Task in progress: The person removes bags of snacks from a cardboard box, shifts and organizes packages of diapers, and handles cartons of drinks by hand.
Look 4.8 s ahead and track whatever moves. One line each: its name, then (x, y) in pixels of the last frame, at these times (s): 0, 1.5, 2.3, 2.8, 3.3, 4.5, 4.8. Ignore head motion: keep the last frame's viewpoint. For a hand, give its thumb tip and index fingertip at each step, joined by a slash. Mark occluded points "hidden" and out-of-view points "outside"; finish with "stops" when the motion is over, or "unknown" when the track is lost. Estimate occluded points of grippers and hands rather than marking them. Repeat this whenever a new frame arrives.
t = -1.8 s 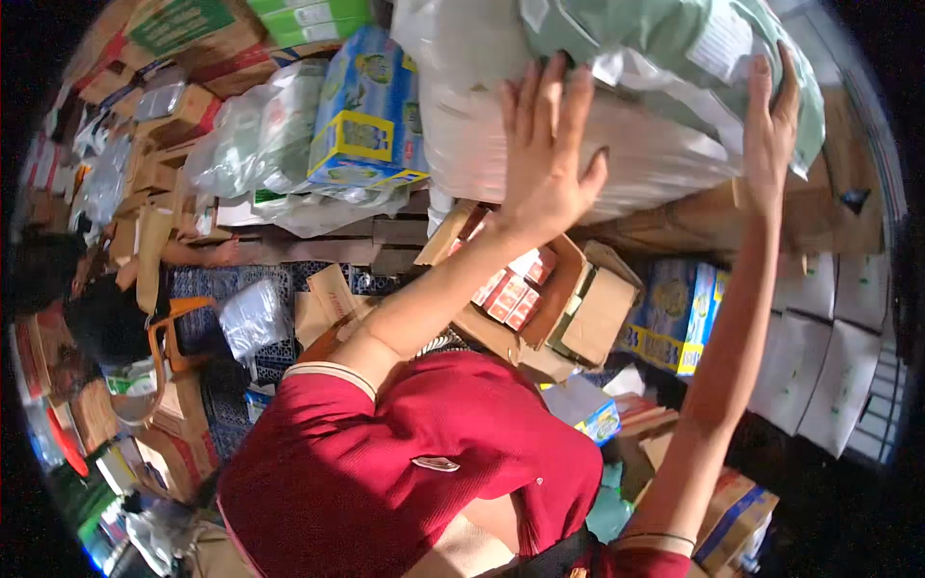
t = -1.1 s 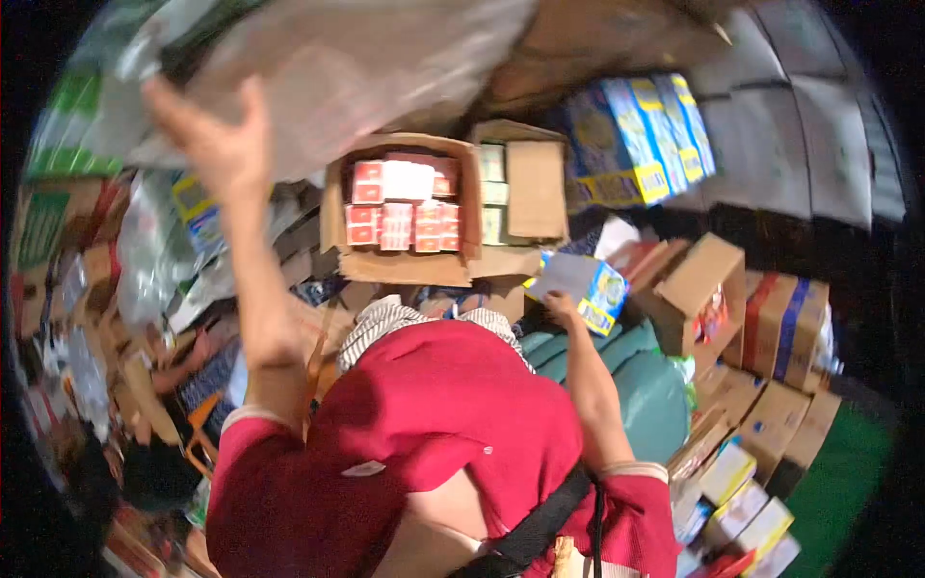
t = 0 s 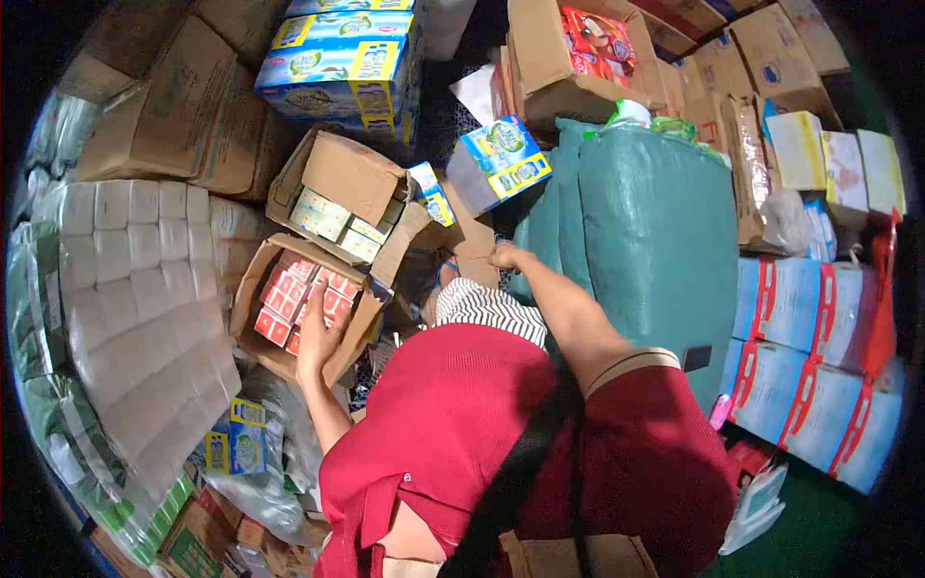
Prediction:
blue and yellow drink carton: (499, 165) (499, 165) (499, 165) (504, 170) (496, 190) (492, 195) (486, 186)
left hand: (345, 315)/(324, 284) (438, 232)/(414, 209) (433, 238)/(426, 211) (503, 136)/(495, 116) (506, 145)/(491, 130) (493, 138)/(480, 131) (482, 128)/(470, 127)
right hand: (485, 263)/(490, 262) (502, 173)/(506, 179) (509, 191)/(510, 196) (527, 173)/(544, 173) (536, 175)/(533, 181) (522, 180)/(523, 190) (505, 173)/(514, 180)

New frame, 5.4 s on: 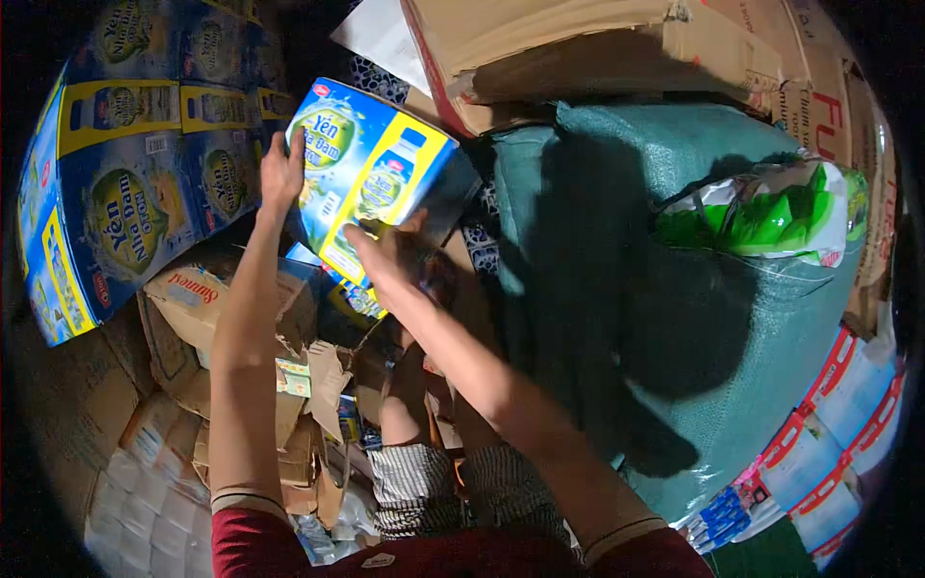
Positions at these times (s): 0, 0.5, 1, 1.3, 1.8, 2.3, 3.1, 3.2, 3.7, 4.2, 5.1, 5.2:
blue and yellow drink carton: (376, 181) (367, 175) (364, 175) (362, 174) (359, 174) (341, 174) (381, 166) (385, 164) (378, 164) (354, 172) (364, 161) (355, 166)
left hand: (300, 131)/(289, 137) (325, 123)/(284, 115) unknown
right hand: (345, 228)/(369, 214) (333, 232)/(392, 198) (438, 246)/(433, 237) (488, 242)/(478, 239) (450, 268)/(440, 259) (434, 249)/(426, 239) (514, 253)/(511, 241) (501, 260)/(499, 250) (479, 272)/(467, 265) (471, 236)/(463, 239) (457, 177)/(461, 177) (458, 175)/(461, 176)

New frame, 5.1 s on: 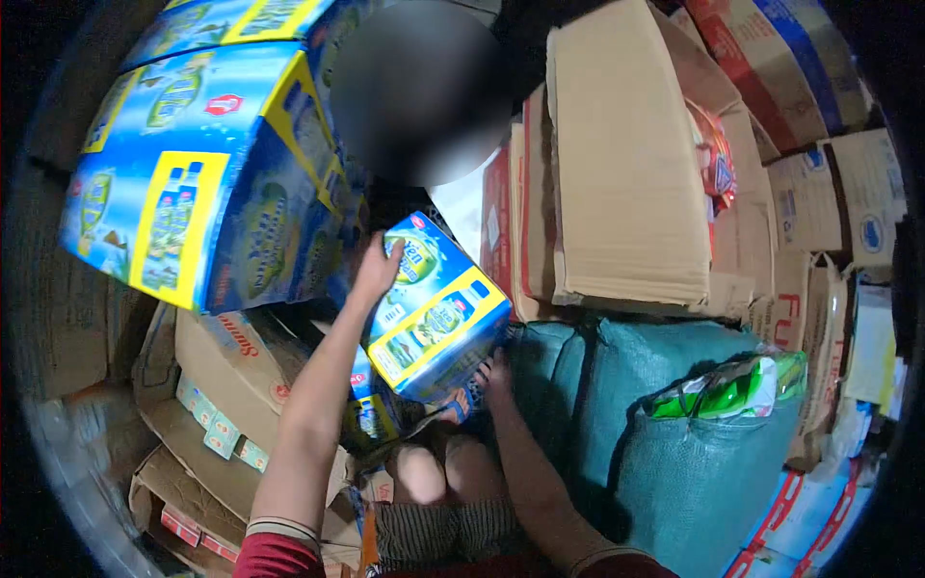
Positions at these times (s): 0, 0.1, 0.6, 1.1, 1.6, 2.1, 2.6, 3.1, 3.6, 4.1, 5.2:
blue and yellow drink carton: (432, 309) (425, 309) (447, 341) (458, 358) (467, 369) (470, 369) (468, 382) (468, 382) (468, 382) (468, 382) (466, 375)
left hand: (403, 242)/(385, 235) (403, 244)/(383, 235) (456, 308)/(417, 270) (462, 340)/(439, 285) (471, 354)/(447, 299) (430, 408)/(407, 364) unknown
right hand: (497, 349)/(494, 349) (497, 347)/(494, 348) (537, 339)/(532, 340) (500, 358)/(550, 363) (501, 370)/(555, 373) (500, 392)/(547, 376) unknown

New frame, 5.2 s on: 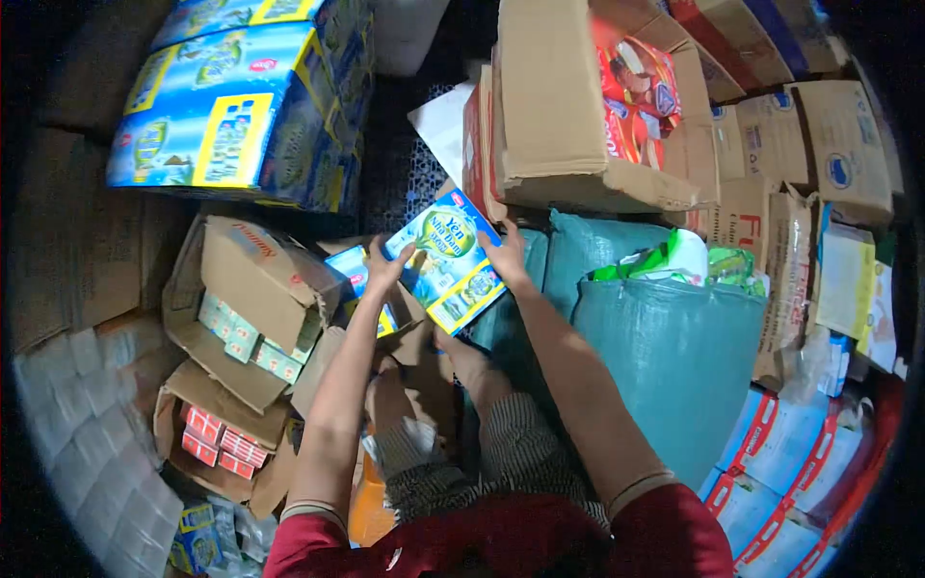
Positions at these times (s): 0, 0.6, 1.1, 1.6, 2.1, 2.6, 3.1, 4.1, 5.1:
blue and yellow drink carton: (447, 262) (457, 266) (434, 244) (438, 237) (439, 236) (429, 219) (412, 215) (422, 174) (414, 169)
left hand: (414, 247)/(379, 235) (477, 213)/(465, 181) (434, 187)/(417, 174) (387, 223)/(352, 206) (408, 233)/(381, 225) (394, 193)/(368, 181) (368, 199)/(355, 203) (393, 205)/(382, 205) (385, 200)/(366, 199)
right hand: (480, 237)/(506, 220) (490, 272)/(518, 268) (461, 247)/(471, 233) (471, 236)/(497, 223) (476, 229)/(487, 223) (450, 243)/(474, 230) (443, 242)/(457, 223) (433, 205)/(478, 198) (438, 195)/(451, 178)

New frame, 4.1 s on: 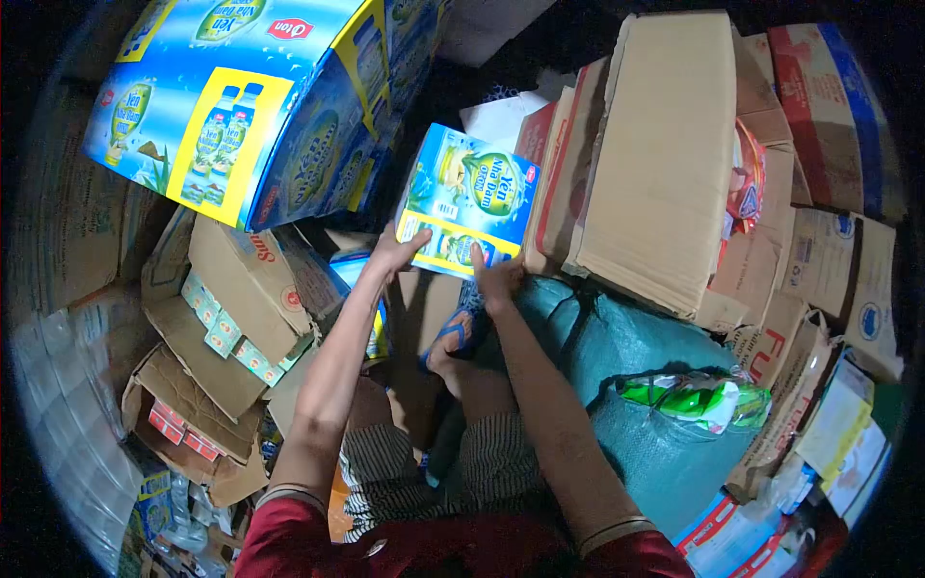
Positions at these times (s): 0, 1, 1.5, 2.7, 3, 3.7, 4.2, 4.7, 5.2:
blue and yellow drink carton: (467, 202) (460, 196) (458, 177) (440, 184) (437, 198) stops
left hand: (426, 234)/(410, 225) (419, 229)/(394, 216) (410, 193)/(398, 201) (372, 202)/(362, 196) (363, 266)/(357, 256) unknown
right hand: (472, 248)/(524, 250) (481, 237)/(499, 218) (464, 227)/(491, 216) (449, 279)/(477, 251) (432, 337)/(446, 317) unknown

